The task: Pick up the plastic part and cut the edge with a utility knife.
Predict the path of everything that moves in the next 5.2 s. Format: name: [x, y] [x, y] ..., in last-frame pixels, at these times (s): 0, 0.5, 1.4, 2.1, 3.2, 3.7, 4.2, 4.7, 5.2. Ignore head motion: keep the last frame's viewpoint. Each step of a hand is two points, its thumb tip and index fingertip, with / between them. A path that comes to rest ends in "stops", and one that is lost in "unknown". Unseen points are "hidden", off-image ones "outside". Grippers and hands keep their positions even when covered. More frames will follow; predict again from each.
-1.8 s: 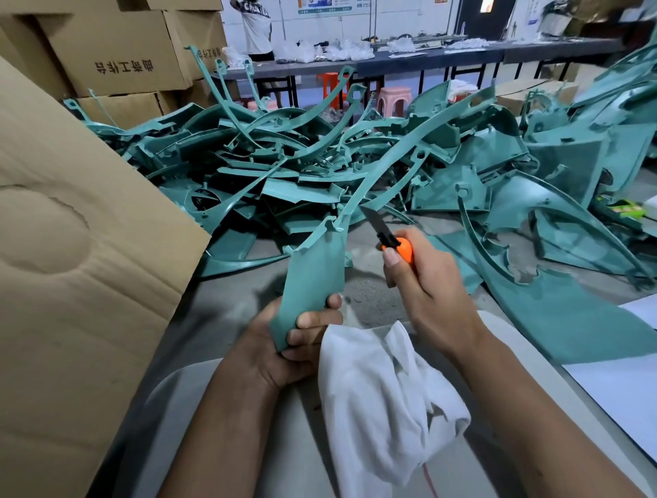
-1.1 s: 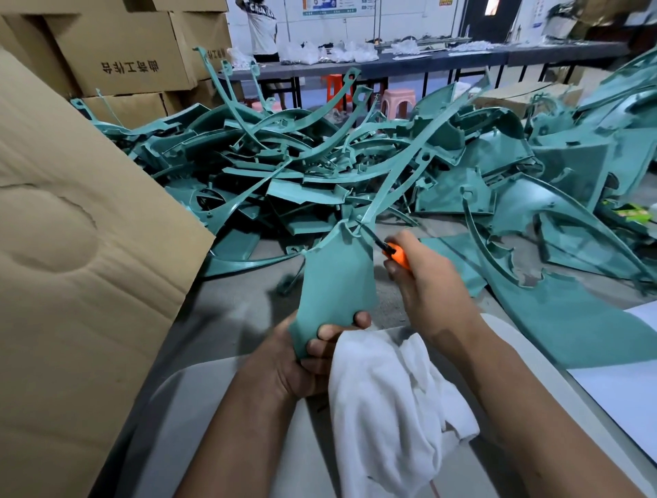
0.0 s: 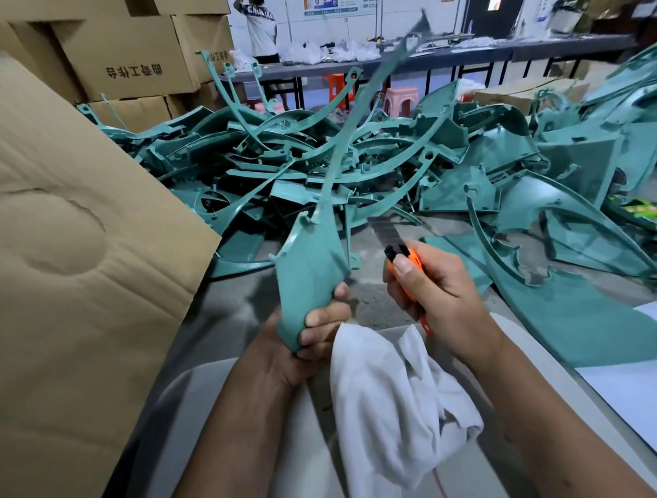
teal curved plastic part: [312, 259] [337, 245] [311, 243] [347, 244] [331, 240] [331, 241] [322, 248] [342, 238] [294, 228]
orange utility knife: [408, 267] [395, 262] [397, 261] [401, 258] [376, 271] [382, 263] [373, 275] [409, 254] [399, 259]
left hand: [329, 297]/[349, 295] [315, 265]/[331, 284] [279, 260]/[302, 272] [319, 279]/[328, 295] [326, 291]/[328, 299] [333, 291]/[333, 299] [328, 294]/[329, 299] [319, 255]/[329, 253] [274, 241]/[270, 231]
right hand: [395, 256]/[398, 285] [381, 253]/[390, 282] [388, 252]/[390, 290] [383, 247]/[394, 264] [353, 267]/[369, 281] [368, 255]/[372, 267] [352, 271]/[371, 286] [397, 248]/[397, 264] [382, 253]/[384, 268]

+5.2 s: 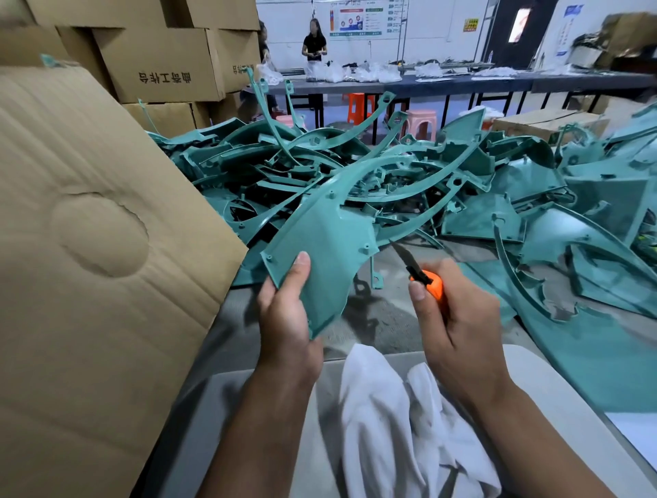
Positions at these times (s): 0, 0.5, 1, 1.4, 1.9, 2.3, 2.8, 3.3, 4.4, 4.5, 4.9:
teal curved plastic part: [324, 244] [319, 254] [314, 257] [317, 253] [322, 247] [372, 252] [368, 282] [338, 253] [342, 243] [348, 248] [318, 245]
orange utility knife: [431, 284] [407, 291] [383, 323] [406, 296] [441, 290] [474, 284] [483, 286] [439, 291] [433, 317] [452, 292] [448, 285]
left hand: [304, 255]/[300, 245] [304, 259]/[301, 255] [299, 265]/[293, 262] [305, 263]/[298, 260] [298, 264]/[298, 250] [383, 299]/[379, 274] [362, 302]/[362, 270] [351, 283]/[333, 257] [344, 269]/[330, 246] [353, 265]/[336, 239] [296, 253]/[282, 242]
right hand: [415, 277]/[414, 292] [392, 287]/[404, 305] [364, 319]/[379, 336] [387, 293]/[400, 311] [419, 279]/[416, 298] [429, 265]/[432, 275] [445, 255]/[449, 281] [433, 269]/[424, 292] [419, 279]/[412, 299] [444, 261]/[434, 281] [431, 274]/[433, 301]

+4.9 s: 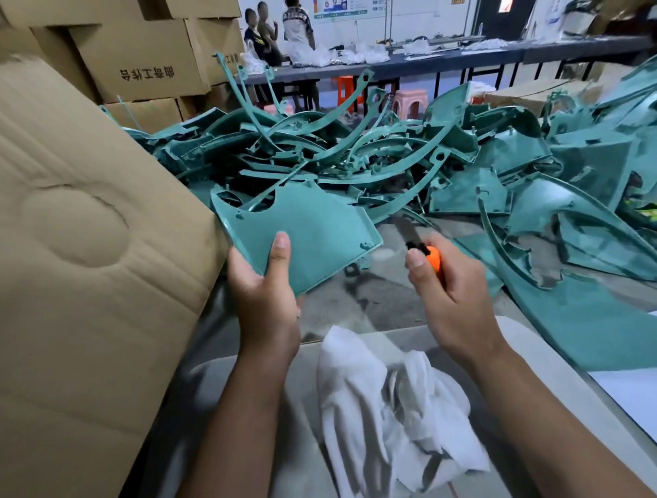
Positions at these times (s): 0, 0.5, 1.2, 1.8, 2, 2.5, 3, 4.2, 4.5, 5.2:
teal curved plastic part: [300, 228] [302, 227] [301, 227] [302, 229] [303, 229] [302, 227] [300, 228] [330, 211] [330, 216] [329, 209]
orange utility knife: [428, 258] [409, 264] [409, 261] [414, 259] [412, 261] [404, 269] [412, 264] [379, 293] [403, 273] [387, 282]
left hand: [278, 237]/[265, 227] [277, 238]/[273, 228] [272, 236]/[261, 225] [273, 238]/[261, 227] [273, 238]/[261, 227] [276, 236]/[264, 225] [275, 237]/[265, 226] [325, 241]/[311, 217] [325, 246]/[310, 221] [319, 238]/[306, 213]
right hand: [411, 248]/[415, 275] [393, 257]/[408, 286] [397, 251]/[407, 278] [399, 247]/[411, 277] [397, 251]/[409, 278] [388, 259]/[400, 281] [395, 252]/[407, 283] [364, 287]/[378, 302] [387, 269]/[394, 281] [372, 274]/[378, 280]

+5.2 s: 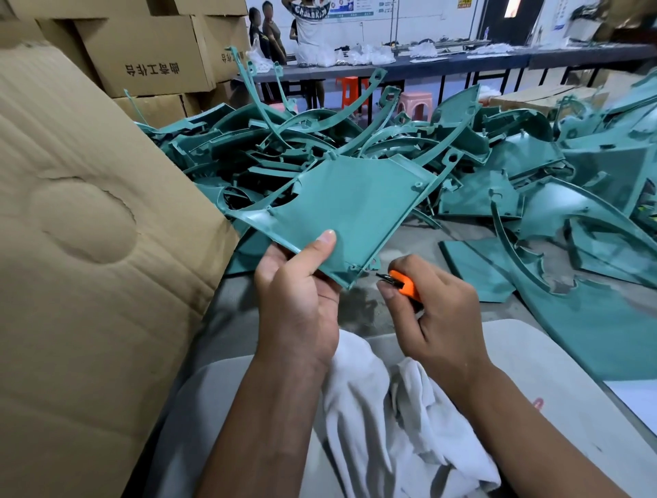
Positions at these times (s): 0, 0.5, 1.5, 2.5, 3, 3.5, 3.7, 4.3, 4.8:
teal curved plastic part: [343, 207] [354, 211] [347, 217] [339, 209] [336, 225] [347, 275] [349, 274] [369, 272] [348, 288]
orange utility knife: [401, 284] [458, 255] [466, 249] [458, 271] [491, 252] [403, 280] [414, 277] [449, 259] [501, 247]
left hand: [332, 237]/[319, 211] [338, 241]/[326, 207] [335, 245]/[321, 213] [326, 241]/[309, 213] [311, 230]/[290, 216] [364, 279]/[364, 279] [363, 270]/[366, 275] [367, 277]/[365, 272] [343, 293]/[341, 267]
right hand: [386, 275]/[391, 282] [442, 243]/[442, 261] [452, 238]/[449, 257] [444, 257]/[436, 284] [478, 230]/[473, 250] [381, 277]/[403, 305] [389, 274]/[409, 306] [423, 253]/[445, 288] [481, 236]/[497, 278]

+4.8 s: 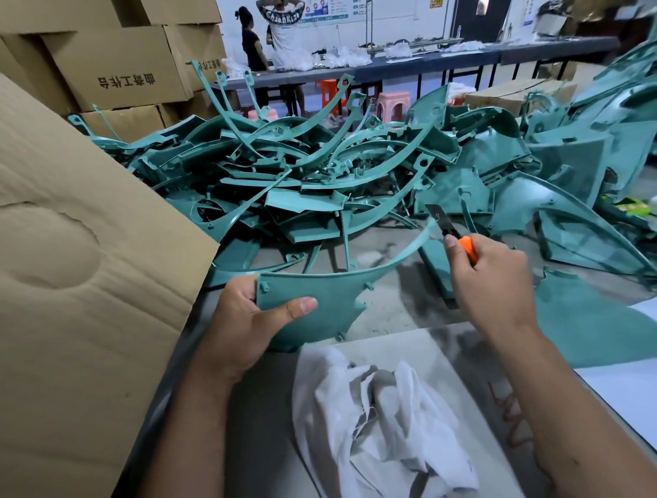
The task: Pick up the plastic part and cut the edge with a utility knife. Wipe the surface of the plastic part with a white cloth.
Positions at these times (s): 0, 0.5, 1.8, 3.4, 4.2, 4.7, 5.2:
teal curved plastic part: [320, 296] [305, 295] [289, 261] hidden [320, 299] [334, 274] [319, 282]
orange utility knife: [464, 246] [401, 270] [474, 315] stops
white cloth: [376, 423] [376, 423] [376, 423] [361, 260] [362, 278] [420, 232] [380, 258]
left hand: [316, 301]/[312, 276] [293, 295]/[277, 277] [266, 262]/[264, 244] [340, 279]/[352, 299] [336, 282]/[326, 310] [312, 263]/[292, 298] [289, 257]/[278, 299]
right hand: [451, 234]/[468, 275] [381, 261]/[406, 294] [356, 329]/[362, 319] [380, 276]/[368, 258] [368, 267]/[367, 272] [407, 248]/[405, 247] [384, 248]/[396, 268]

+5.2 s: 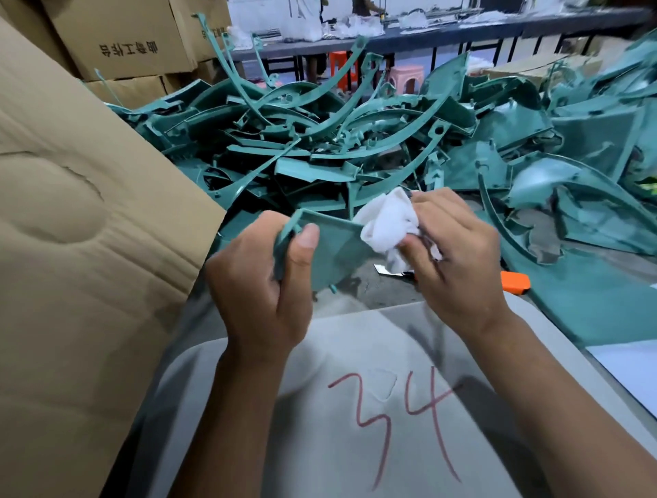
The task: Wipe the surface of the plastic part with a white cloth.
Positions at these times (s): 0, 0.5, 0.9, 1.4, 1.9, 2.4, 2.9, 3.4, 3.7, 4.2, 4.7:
teal curved plastic part: [331, 246] [281, 241] [301, 260] [280, 242] [346, 256] [356, 256] [382, 262] [341, 221] [348, 239] [383, 262] [370, 266]
white cloth: [393, 226] [523, 180] [413, 231] [511, 210] [419, 210] [480, 207] [435, 206] [406, 248] [465, 214] [476, 200] [428, 215]
left hand: [300, 219]/[288, 262] [208, 213]/[209, 253] [250, 213]/[246, 257] [227, 218]/[236, 249] [287, 226]/[291, 266] [306, 233]/[312, 246] [349, 252]/[358, 259] [315, 238]/[326, 237] [317, 238]/[323, 236] [351, 252]/[354, 254] [336, 250]/[339, 252]
right hand: [398, 214]/[409, 239] [553, 160]/[524, 206] [419, 201]/[430, 251] [563, 186]/[508, 198] [407, 207]/[388, 210] [488, 182]/[460, 187] [407, 210]/[405, 222] [394, 238]/[387, 255] [472, 199]/[440, 193] [457, 192]/[445, 192] [404, 224]/[393, 216]

